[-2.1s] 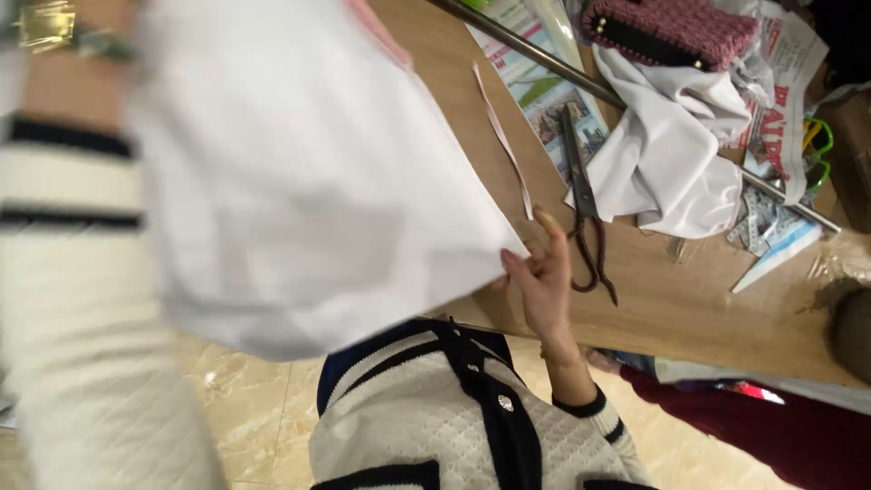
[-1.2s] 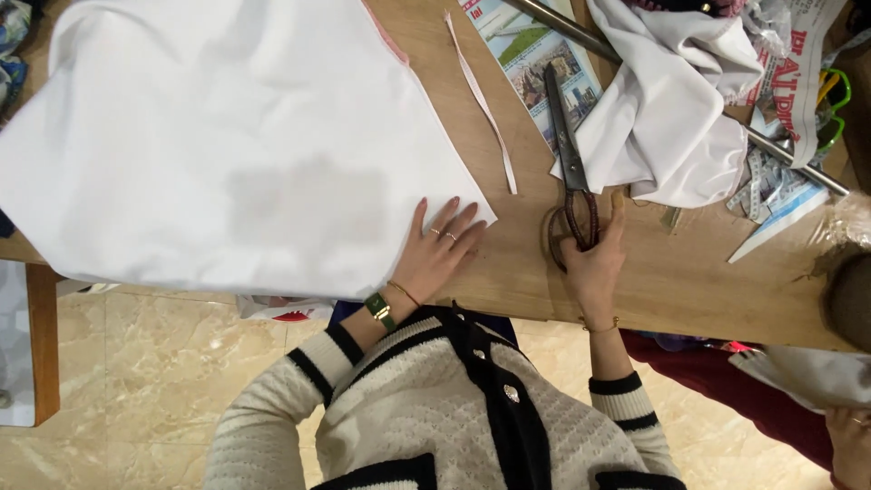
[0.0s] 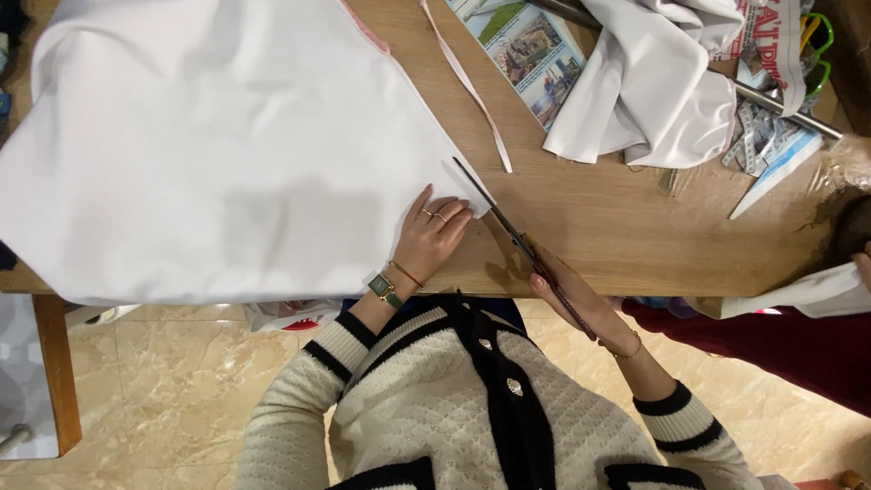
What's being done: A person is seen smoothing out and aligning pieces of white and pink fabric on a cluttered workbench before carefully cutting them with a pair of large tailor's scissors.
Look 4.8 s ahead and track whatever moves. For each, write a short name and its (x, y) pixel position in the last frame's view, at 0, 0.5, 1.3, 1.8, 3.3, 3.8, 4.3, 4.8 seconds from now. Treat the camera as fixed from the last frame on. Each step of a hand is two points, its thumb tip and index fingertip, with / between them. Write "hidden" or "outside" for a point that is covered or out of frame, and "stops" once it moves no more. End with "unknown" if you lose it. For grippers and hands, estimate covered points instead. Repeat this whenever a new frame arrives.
white and pink fabric garment: (238, 157) (238, 157) (238, 157) (238, 157) (210, 132) (206, 123) (197, 117) (190, 117)
large tailor's scissors: (520, 245) (519, 244) (489, 206) (485, 200) (446, 153) (438, 141) (441, 138) (433, 126)
left hand: (464, 217)/(470, 212) (464, 216)/(469, 213) (464, 216)/(468, 214) (461, 219)/(464, 214) (371, 45)/(368, 41) (356, 31)/(354, 8) (358, 33)/(353, 6) (324, 25)/outside
right hand: (519, 270)/(513, 241) (520, 265)/(516, 240) (477, 225)/(485, 200) (470, 216)/(477, 194) (432, 190)/(460, 135) (419, 180)/(448, 128) (426, 176)/(451, 127) (410, 166)/(448, 104)

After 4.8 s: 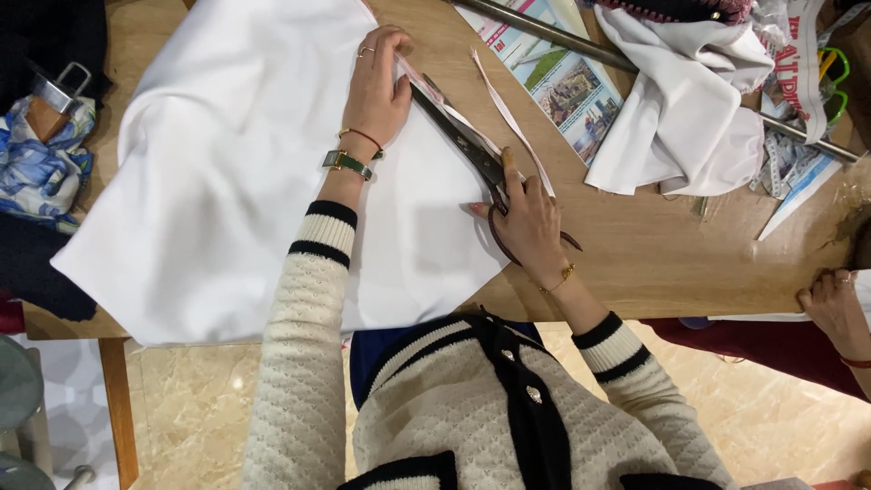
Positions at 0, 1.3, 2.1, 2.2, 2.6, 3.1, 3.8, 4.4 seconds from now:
white and pink fabric garment: (265, 170) (273, 172) (298, 219) (298, 223) (300, 226) (286, 234) (275, 254) (275, 241)
large tailor's scissors: (486, 166) (516, 146) (579, 116) stops
thin white fabric strip: (465, 122) (482, 118) (563, 189) stops
left hand: (395, 83)/(409, 49) (414, 92)/(408, 59) (468, 307)/(463, 304) (467, 308)/(464, 306) (457, 316)/(455, 311) (359, 277)/(344, 265) (357, 221)/(322, 196) (379, 293)/(377, 287)
right hand: (470, 207)/(508, 150) (506, 196)/(550, 134) (544, 188)/(557, 133) (502, 196)/(513, 148) (497, 196)/(521, 143) (438, 290)/(437, 251) (446, 264)/(456, 201) (413, 294)/(381, 263)

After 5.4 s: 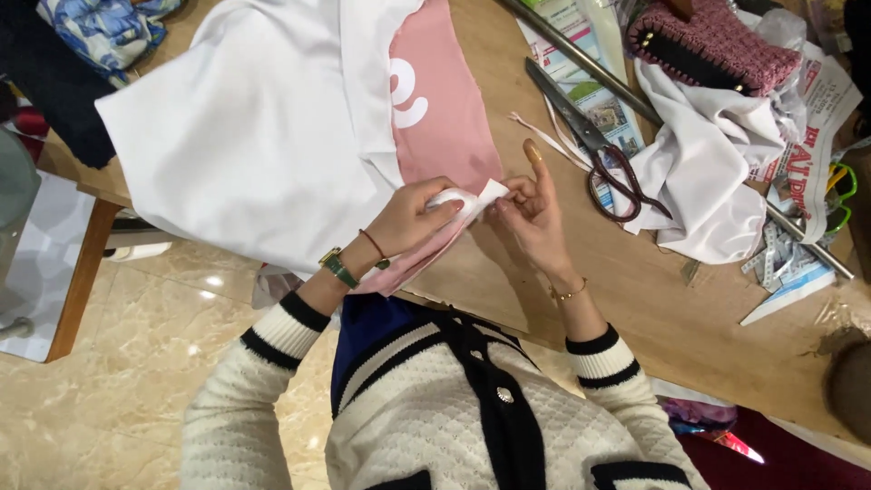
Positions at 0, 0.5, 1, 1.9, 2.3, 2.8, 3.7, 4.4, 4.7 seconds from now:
white and pink fabric garment: (306, 143) (302, 142) (289, 127) (335, 118) (330, 114) (337, 106) (339, 121) (390, 143) (379, 63)
large tailor's scissors: (592, 142) (592, 142) (592, 142) (591, 157) (615, 252) (534, 236) (562, 259) (603, 249) (602, 246)
left hand: (462, 210)/(467, 203) (456, 230)/(454, 222) (335, 114)/(358, 82) (484, 106)/(494, 104) (500, 110)/(508, 111) (509, 104)/(517, 106) (561, 118)/(553, 123) (536, 156)/(536, 155) (502, 149)/(495, 152)
right hand: (496, 204)/(535, 145) (487, 213)/(527, 151) (520, 199)/(563, 146) (593, 199)/(630, 161) (561, 281)/(571, 252) (542, 253)/(530, 226) (571, 277)/(565, 250) (611, 276)/(599, 248) (611, 269)/(603, 239)

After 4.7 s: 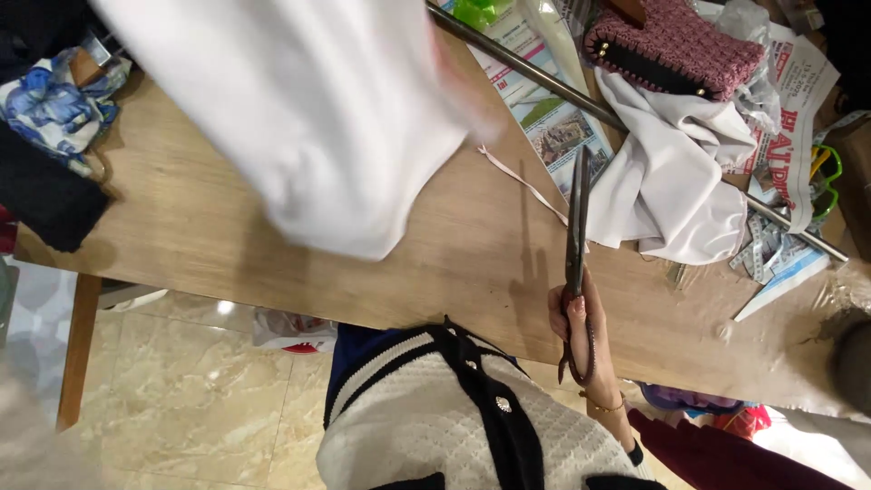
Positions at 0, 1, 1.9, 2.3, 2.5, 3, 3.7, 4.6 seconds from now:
white and pink fabric garment: (327, 109) (336, 130) (353, 130) (359, 129) (359, 133) (353, 132) (350, 131) (342, 132)
large tailor's scissors: (576, 265) (506, 276) (530, 298) stops
left hand: (464, 177)/(458, 181) (465, 167)/(472, 165) (449, 183)/(451, 174) (444, 183)/(450, 172) (448, 186)/(469, 198) (447, 217)/(474, 185) stops
right hand: (582, 296)/(575, 259) (521, 321)/(527, 253) (541, 341)/(545, 274) (543, 352)/(544, 282) (556, 355)/(549, 284) (563, 356)/(543, 287) (556, 360)/(527, 328) (548, 357)/(532, 298)

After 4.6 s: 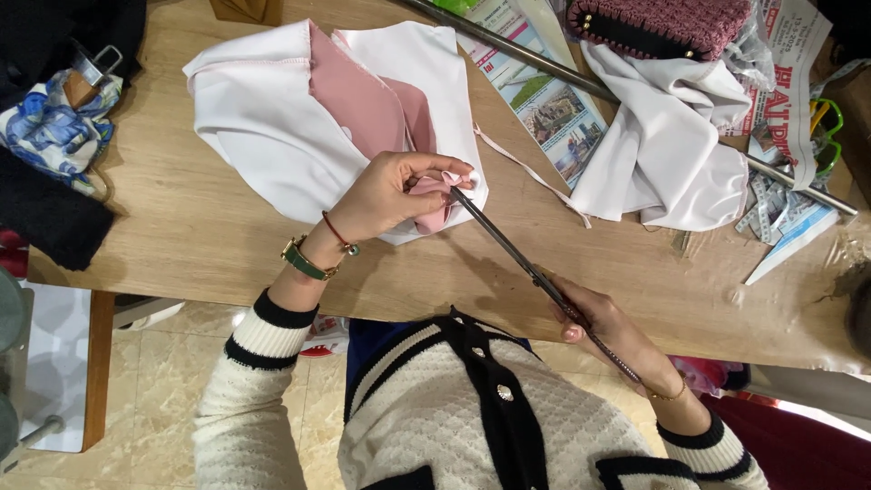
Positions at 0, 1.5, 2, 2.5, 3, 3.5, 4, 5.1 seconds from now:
white and pink fabric garment: (333, 122) (332, 124) (331, 125) (332, 125) (328, 126) (333, 127) (330, 138) (312, 211)
large tailor's scissors: (538, 278) (534, 278) (534, 278) (533, 277) (526, 277) (553, 249) (561, 178) (453, 251)
left hand: (444, 201)/(470, 167) (446, 204)/(476, 157) (444, 204)/(474, 152) (432, 206)/(467, 136) (428, 211)/(464, 155) (405, 177)/(410, 111) (387, 239)/(378, 218) (57, 164)/(28, 153)
right hand: (558, 330)/(538, 275) (559, 327)/(534, 287) (551, 324)/(532, 282) (561, 322)/(529, 287) (554, 326)/(523, 283) (549, 282)/(551, 258) (565, 217)/(602, 164) (539, 299)/(555, 217)

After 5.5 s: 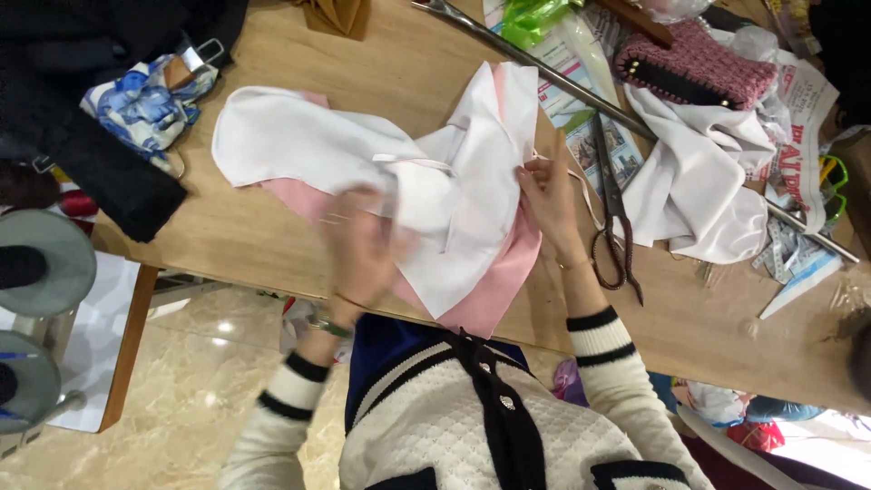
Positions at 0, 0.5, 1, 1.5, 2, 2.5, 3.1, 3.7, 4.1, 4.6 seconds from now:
white and pink fabric garment: (415, 197) (397, 203) (442, 198) (429, 224) (419, 212) (418, 219) (427, 223) (449, 214) (442, 205) (426, 204)
large tailor's scissors: (611, 204) (611, 204) (611, 204) (611, 204) (611, 204) (652, 234) (739, 244) (658, 248) (583, 215) (518, 215)
left hand: (403, 225)/(377, 191) (466, 229)/(451, 203) (206, 119)/(226, 112) (169, 69)/(159, 56) (454, 233)/(465, 220) (448, 282)/(439, 261) (446, 230)/(448, 228) (512, 204)/(499, 210) (508, 225)/(495, 209) (477, 246)/(477, 228)
right hand: (521, 172)/(567, 130) (475, 234)/(547, 176) (656, 231)/(753, 218) (710, 239)/(793, 227) (622, 252)/(662, 214) (608, 261)/(657, 210) (659, 235)/(727, 215) (531, 276)/(569, 244) (508, 249)/(569, 199) (495, 245)/(515, 203)

